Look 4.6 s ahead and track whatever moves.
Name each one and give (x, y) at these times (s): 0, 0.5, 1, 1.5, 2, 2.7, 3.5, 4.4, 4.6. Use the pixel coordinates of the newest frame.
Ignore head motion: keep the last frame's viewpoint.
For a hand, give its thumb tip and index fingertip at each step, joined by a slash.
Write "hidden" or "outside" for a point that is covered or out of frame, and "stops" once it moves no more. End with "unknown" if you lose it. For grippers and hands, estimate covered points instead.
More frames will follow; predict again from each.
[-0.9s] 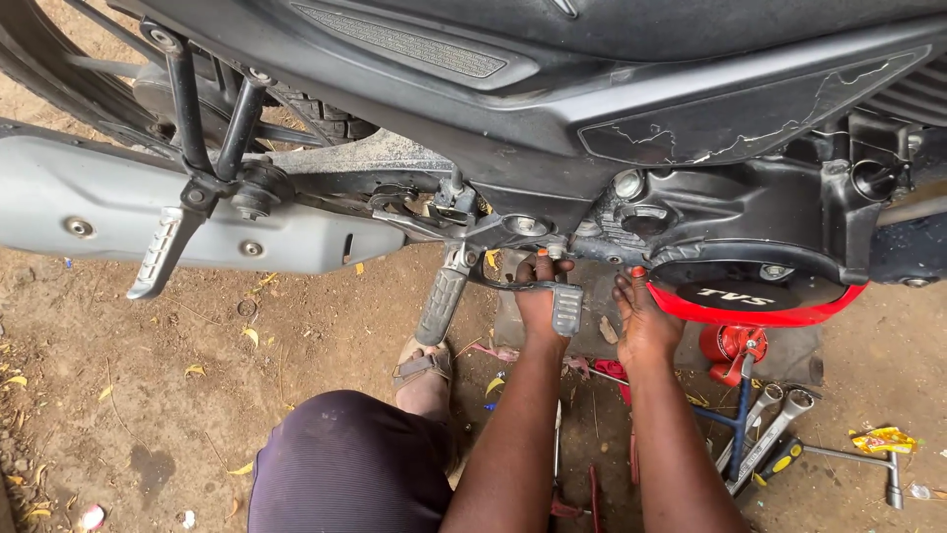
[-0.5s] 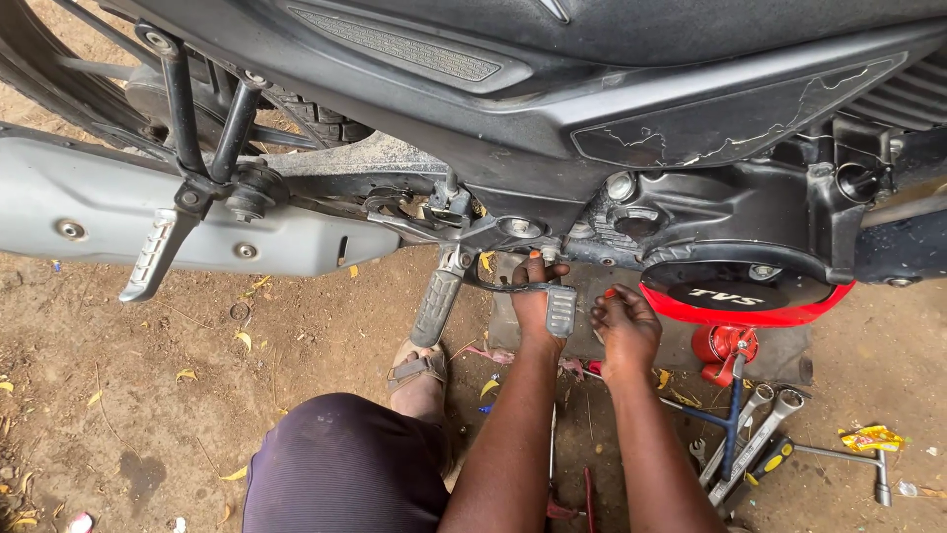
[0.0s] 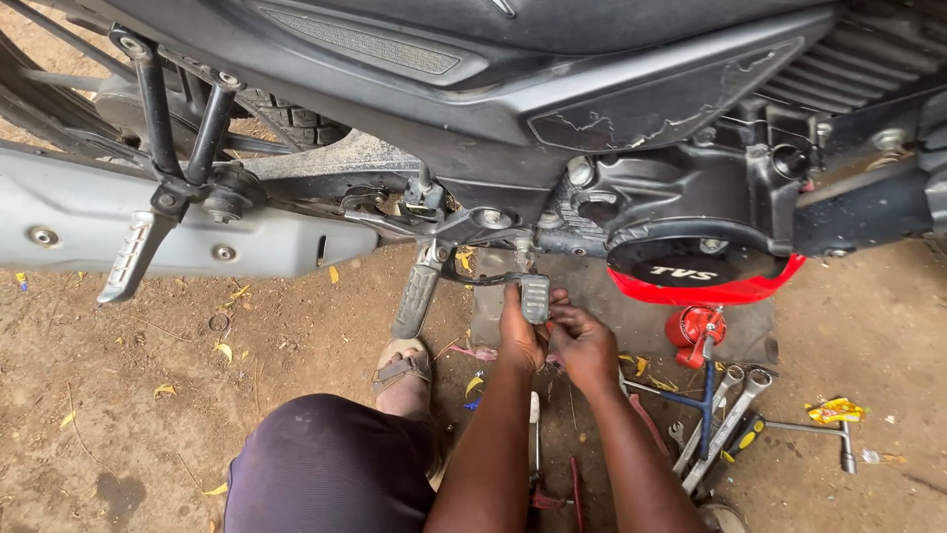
red oil can with long spout: (695, 329) (695, 329) (695, 329) (709, 323) (684, 393) (691, 451) stops
left hand: (509, 282)/(548, 285) (590, 321)/(591, 326) (571, 332)/(574, 332) (611, 357)/(598, 351) (564, 330)/(564, 321) (572, 324)/(563, 310) (571, 322)/(566, 306) (570, 318)/(562, 302) (572, 303)/(563, 297)
right hand: (551, 326)/(550, 312) (585, 337)/(593, 332) (603, 353)/(609, 339) (712, 329)/(700, 330) (698, 369)/(687, 387) (748, 482)/(723, 474) (751, 479)/(724, 474) (752, 469)/(729, 487) (753, 470)/(730, 479)

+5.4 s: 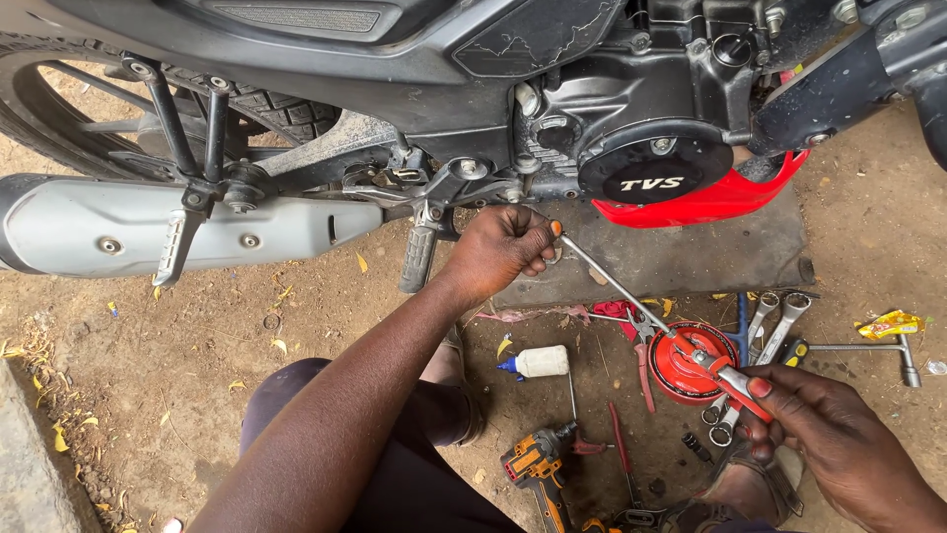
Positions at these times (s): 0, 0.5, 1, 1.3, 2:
red oil can with long spout: (692, 363) (693, 361) (698, 359) (703, 356) (645, 344)
right hand: (760, 381)/(741, 397) (760, 380)/(745, 395) (764, 378)/(748, 397) (771, 380)/(754, 394) (666, 335)/(655, 366)

